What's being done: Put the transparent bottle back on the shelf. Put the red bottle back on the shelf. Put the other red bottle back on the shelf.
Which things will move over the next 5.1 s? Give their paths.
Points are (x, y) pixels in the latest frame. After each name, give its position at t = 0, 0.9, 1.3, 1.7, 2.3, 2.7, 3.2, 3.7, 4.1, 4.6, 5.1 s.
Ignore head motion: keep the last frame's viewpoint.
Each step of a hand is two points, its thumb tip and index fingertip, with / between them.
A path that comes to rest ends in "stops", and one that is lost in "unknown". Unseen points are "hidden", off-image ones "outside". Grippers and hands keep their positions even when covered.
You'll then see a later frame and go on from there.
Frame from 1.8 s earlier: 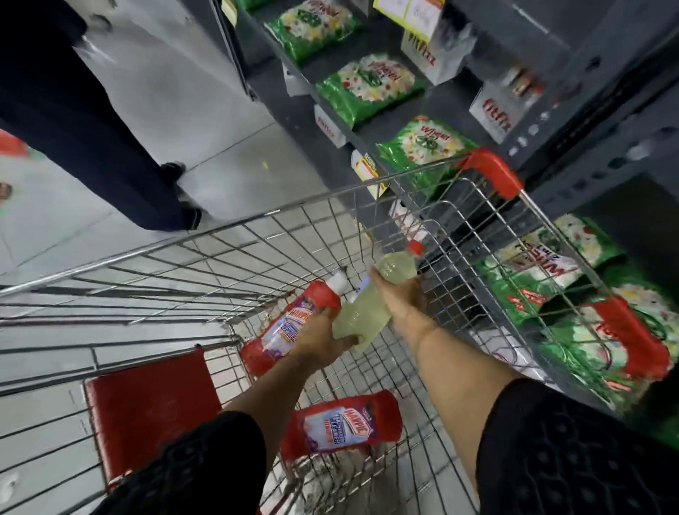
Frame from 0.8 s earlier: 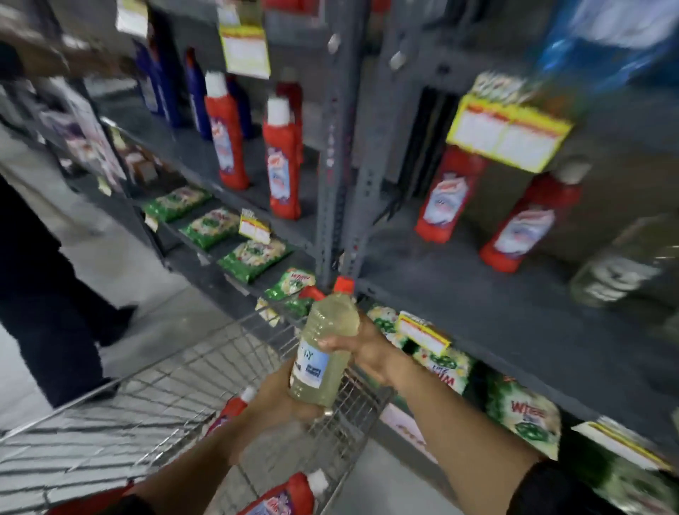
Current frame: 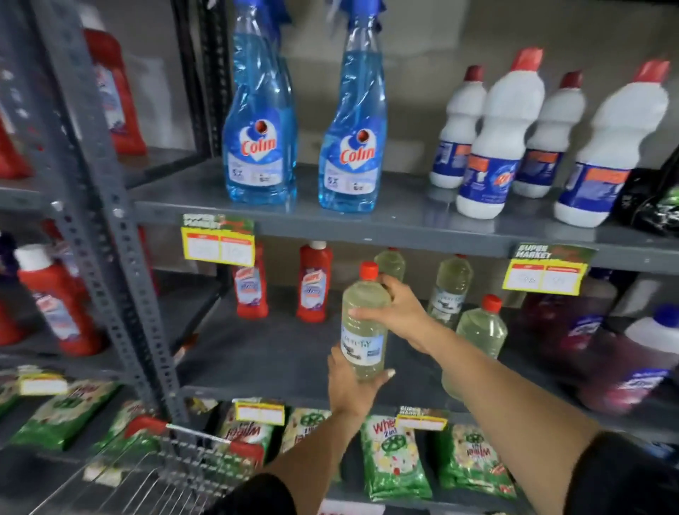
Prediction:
transparent bottle with red cap: (364, 324) (395, 320) (408, 322) stops
red Harpic bottle: outside outside outside outside outside (158, 511) (227, 327) (238, 298) stops
left hand: (395, 375)/(354, 347) (379, 360)/(368, 340) (189, 479)/(201, 466) outside outside outside (254, 368)/(215, 364) (262, 321)/(229, 320) (228, 355)/(209, 344) outside outside
right hand: (349, 315)/(361, 287) (387, 302)/(403, 268) (242, 403)/(243, 368) outside outside (156, 486)/(167, 456) (212, 301)/(219, 282) (220, 272)/(229, 260) (242, 300)/(248, 284) outside outside

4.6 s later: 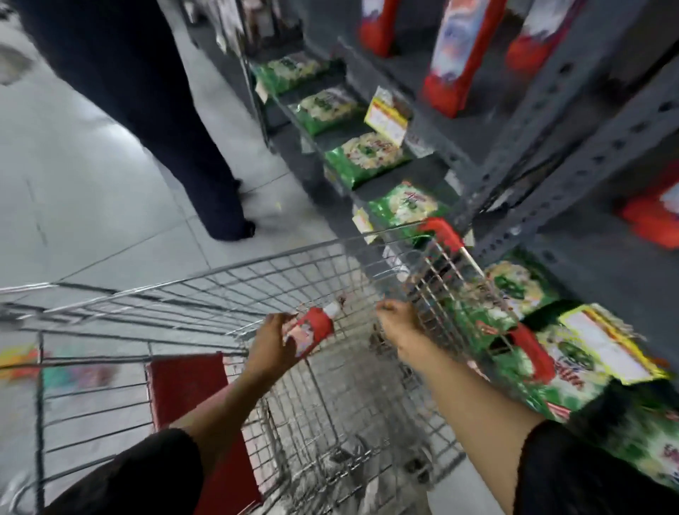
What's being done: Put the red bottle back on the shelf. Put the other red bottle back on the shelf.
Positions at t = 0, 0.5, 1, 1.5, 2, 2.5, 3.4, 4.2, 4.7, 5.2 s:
red Harpic bottle: (306, 331) (295, 337) (338, 326) outside outside outside outside outside outside outside
left hand: (291, 342)/(289, 321) (280, 381)/(271, 348) (328, 384)/(314, 350) (637, 400)/(637, 324) outside (657, 284)/outside (643, 223)/(659, 189) (601, 255)/(610, 235) (596, 256)/(608, 236) (590, 293)/(611, 224)
right hand: (373, 312)/(371, 311) (301, 349)/(308, 347) (338, 323)/(350, 307) outside outside outside outside outside outside outside

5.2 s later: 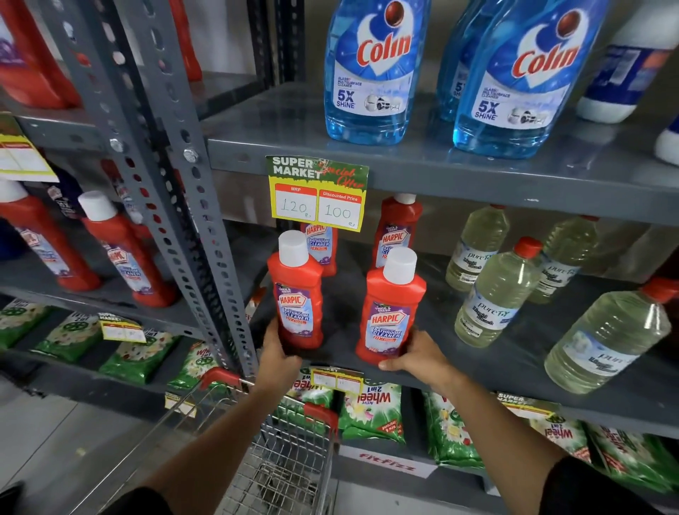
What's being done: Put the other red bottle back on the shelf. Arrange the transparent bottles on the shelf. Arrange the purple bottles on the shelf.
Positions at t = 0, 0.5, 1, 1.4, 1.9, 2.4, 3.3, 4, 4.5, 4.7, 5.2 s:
transparent bottle with red cap: (498, 294) (498, 294) (498, 294) (495, 292) (491, 301) (494, 317) (493, 321) (484, 321) (491, 324) stops
left hand: (299, 363)/(285, 318) (333, 401)/(334, 366) (466, 376)/(463, 350) (509, 350)/(467, 305) (509, 354)/(472, 319) (513, 374)/(475, 334) (512, 377)/(479, 339) (497, 381)/(461, 347) (541, 402)/(516, 402) (635, 444)/(602, 437) outside/(650, 392)
right hand: (377, 370)/(384, 336) (455, 376)/(455, 348) (601, 410)/(606, 405) (575, 391)/(607, 365) (568, 372)/(606, 360) (578, 383)/(614, 370) (582, 386)/(615, 364) (586, 390)/(613, 366) (629, 427)/(640, 381) outside outside

